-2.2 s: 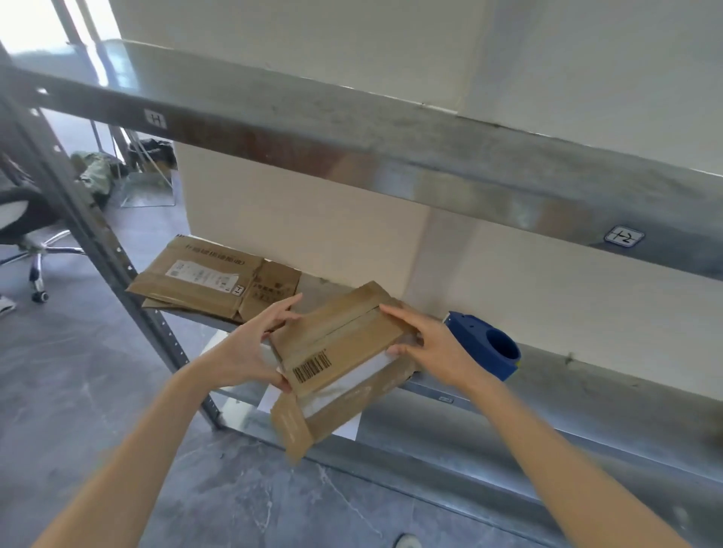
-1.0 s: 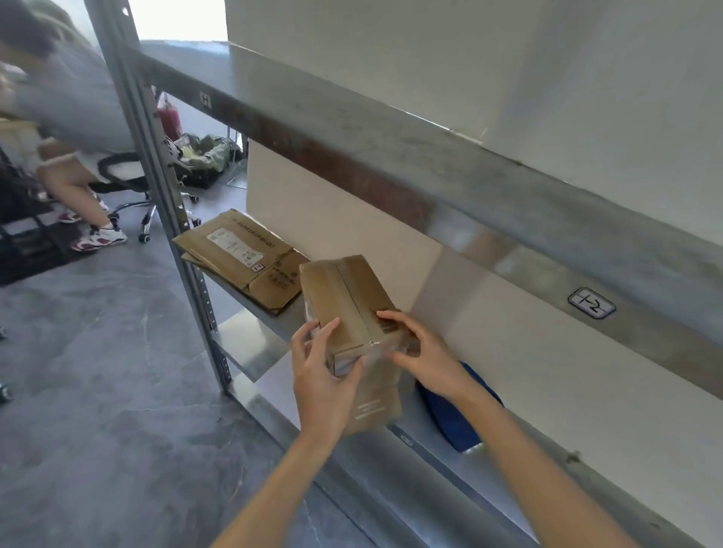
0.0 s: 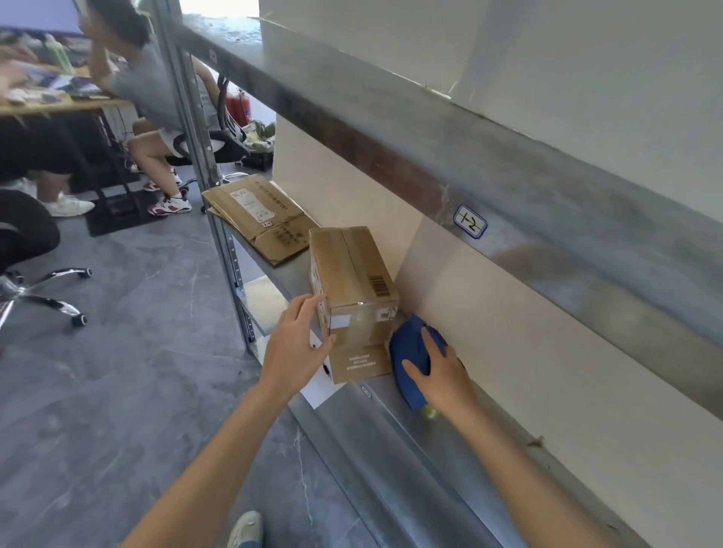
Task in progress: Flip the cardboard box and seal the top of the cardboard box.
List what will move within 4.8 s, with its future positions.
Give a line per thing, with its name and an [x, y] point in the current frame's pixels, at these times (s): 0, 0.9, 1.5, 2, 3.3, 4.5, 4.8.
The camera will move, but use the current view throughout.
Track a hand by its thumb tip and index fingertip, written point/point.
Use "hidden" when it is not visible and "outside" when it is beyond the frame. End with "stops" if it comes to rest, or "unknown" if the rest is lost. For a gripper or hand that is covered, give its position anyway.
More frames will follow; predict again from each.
blue tape dispenser: [416, 359] [425, 358] [444, 356] [428, 367] [403, 371] [405, 392] [407, 393]
left hand: [335, 333]/[324, 294] [318, 358]/[323, 338] [355, 329]/[371, 314] [365, 340]/[405, 331] [356, 348]/[388, 337] [375, 359]/[378, 357] [376, 367]/[382, 364]
right hand: [405, 358]/[426, 323] [406, 358]/[430, 318] [431, 369]/[440, 317] [420, 396]/[416, 339] [400, 404]/[396, 345] [410, 422]/[404, 368] [413, 423]/[412, 368]

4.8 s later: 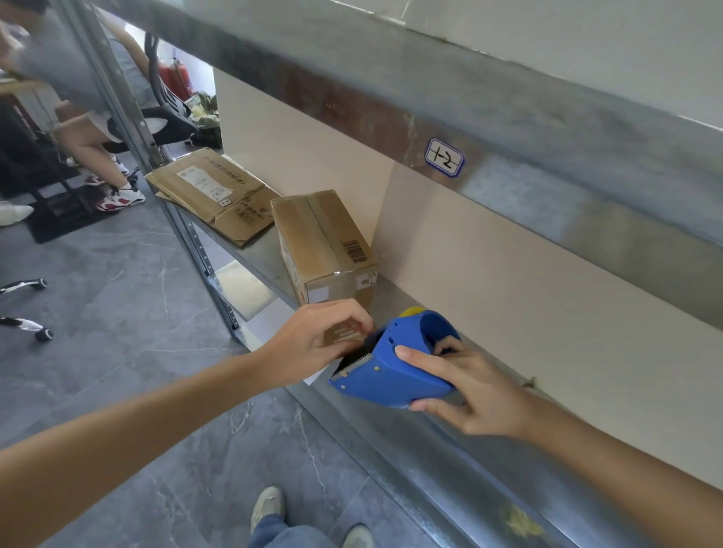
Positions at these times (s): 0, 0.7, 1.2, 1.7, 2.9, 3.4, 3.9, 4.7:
left hand: [363, 338]/[368, 333] [357, 346]/[372, 340] [347, 330]/[372, 323] [352, 331]/[374, 328] [368, 326]/[376, 322] [365, 339]/[378, 333] [358, 356]/[374, 333] [337, 339]/[339, 339]
right hand: [408, 389]/[400, 333] [400, 398]/[387, 345] [399, 390]/[387, 336] [400, 391]/[386, 338] [404, 377]/[410, 304] [414, 362]/[417, 297] [409, 370]/[399, 307] [408, 387]/[389, 329]

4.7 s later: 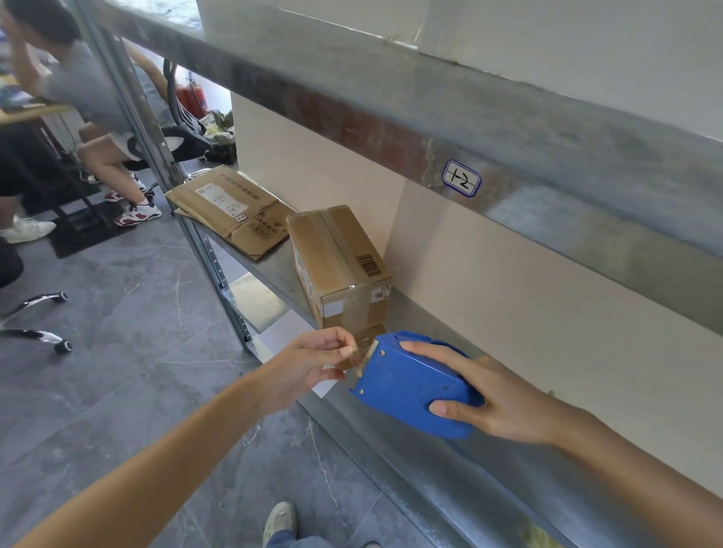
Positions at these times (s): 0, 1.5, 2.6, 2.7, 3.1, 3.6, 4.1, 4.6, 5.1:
blue tape dispenser: [416, 383] [433, 380] [439, 372] [444, 366] [434, 363] [406, 342] [407, 339] stops
left hand: [354, 353]/[355, 353] [351, 345]/[363, 343] [343, 327]/[358, 309] [338, 325]/[348, 305] [318, 327]/[316, 322] [285, 296]/[290, 293] [308, 292]/[309, 273] [319, 292]/[330, 273] [322, 289]/[328, 278]
right hand: [426, 402]/[406, 343] [440, 398]/[420, 346] [443, 384]/[425, 327] [445, 378]/[426, 322] [434, 372]/[413, 315] [404, 349]/[389, 297] [405, 347]/[395, 295] [403, 349]/[395, 295] [407, 345]/[397, 292]

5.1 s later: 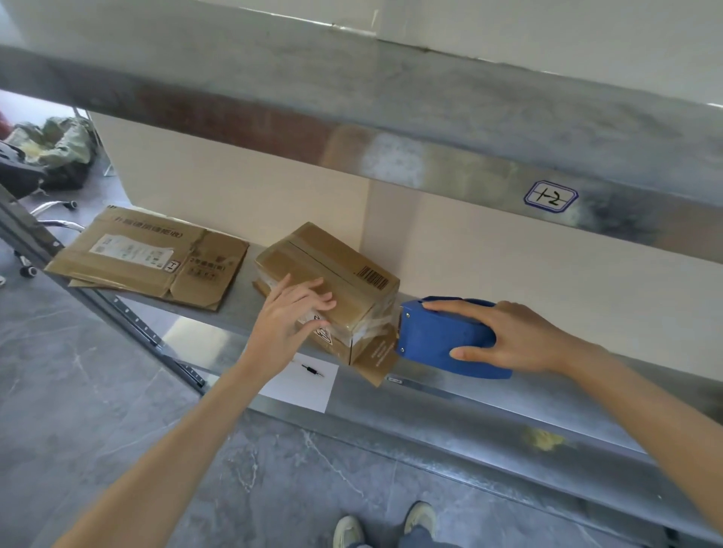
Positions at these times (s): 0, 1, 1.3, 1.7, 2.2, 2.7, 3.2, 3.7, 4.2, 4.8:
small brown cardboard box: [329, 292] [328, 291] [328, 291] [326, 291] [330, 286] [311, 308] stops
blue tape dispenser: [451, 338] [456, 335] [454, 335] [456, 332] [453, 326] [424, 329] [457, 293] [450, 300] [419, 303] [429, 318]
left hand: [328, 320]/[330, 307] [343, 314]/[334, 314] [348, 329]/[332, 309] [344, 329]/[333, 309] [368, 334]/[356, 303] [327, 353]/[319, 330] [325, 350]/[316, 323] stops
right hand: [450, 348]/[426, 302] [451, 345]/[424, 300] [450, 342]/[425, 297] [453, 345]/[428, 296] [444, 340]/[418, 299] [413, 344]/[374, 322] [451, 307]/[418, 285] [435, 310]/[402, 285] [395, 315]/[373, 288] [418, 328]/[410, 296]

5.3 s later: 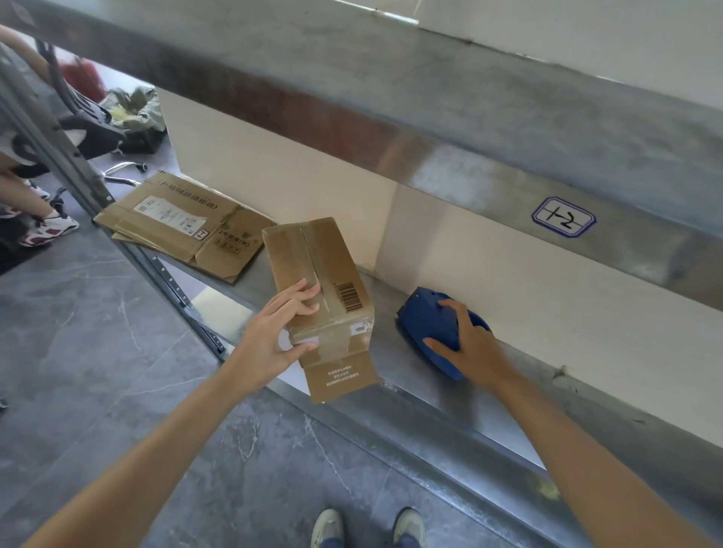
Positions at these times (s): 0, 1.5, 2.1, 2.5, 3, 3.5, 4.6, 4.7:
blue tape dispenser: [439, 330] [454, 333] stops
left hand: [320, 343]/[318, 312] [323, 334]/[316, 310] [302, 318]/[315, 301] [299, 317]/[310, 298] [300, 316]/[307, 301] [320, 333]/[309, 298] [312, 337]/[309, 297] [314, 335]/[309, 300]
right hand: [428, 337]/[439, 305] [342, 324]/[336, 290] [358, 299]/[340, 291] [362, 312]/[341, 284] [366, 298]/[347, 282] [355, 330]/[341, 289] [360, 322]/[344, 288] [360, 322]/[346, 291]

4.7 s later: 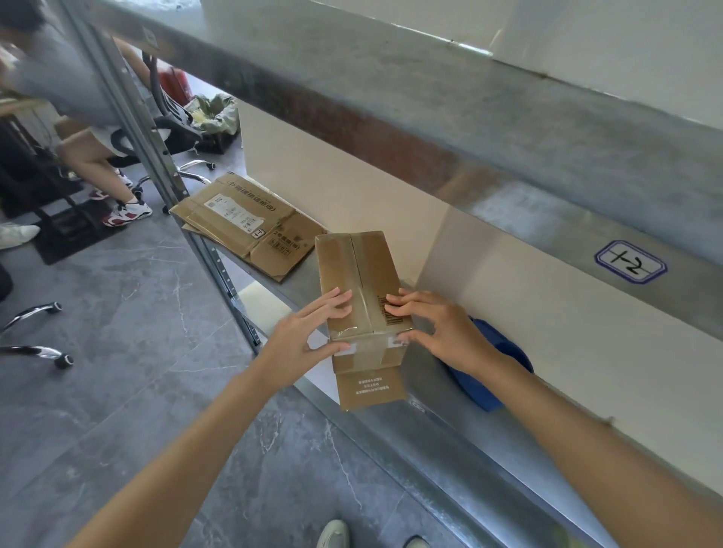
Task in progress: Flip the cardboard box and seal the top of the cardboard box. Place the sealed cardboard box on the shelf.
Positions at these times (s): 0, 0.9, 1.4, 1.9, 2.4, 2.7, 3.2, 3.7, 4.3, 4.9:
small brown cardboard box: [363, 305] [361, 309] [352, 308] [351, 299] [352, 293] [348, 293] [342, 290] [345, 294] [350, 292] [314, 263]
left hand: [352, 343]/[352, 308] [351, 324]/[352, 313] [342, 343]/[349, 309] [326, 288]/[349, 231] [329, 288]/[339, 232] [329, 298]/[338, 234] [311, 293]/[332, 236] [312, 288]/[325, 253] [300, 297]/[296, 270] [258, 282]/[266, 234]
right hand: [398, 337]/[388, 305] [369, 322]/[388, 313] [376, 323]/[382, 306] [383, 322]/[402, 303] [400, 314]/[442, 306] [337, 312]/[425, 303] [331, 325]/[389, 289] [337, 323]/[404, 297] [344, 371]/[386, 342] [327, 348]/[370, 306]

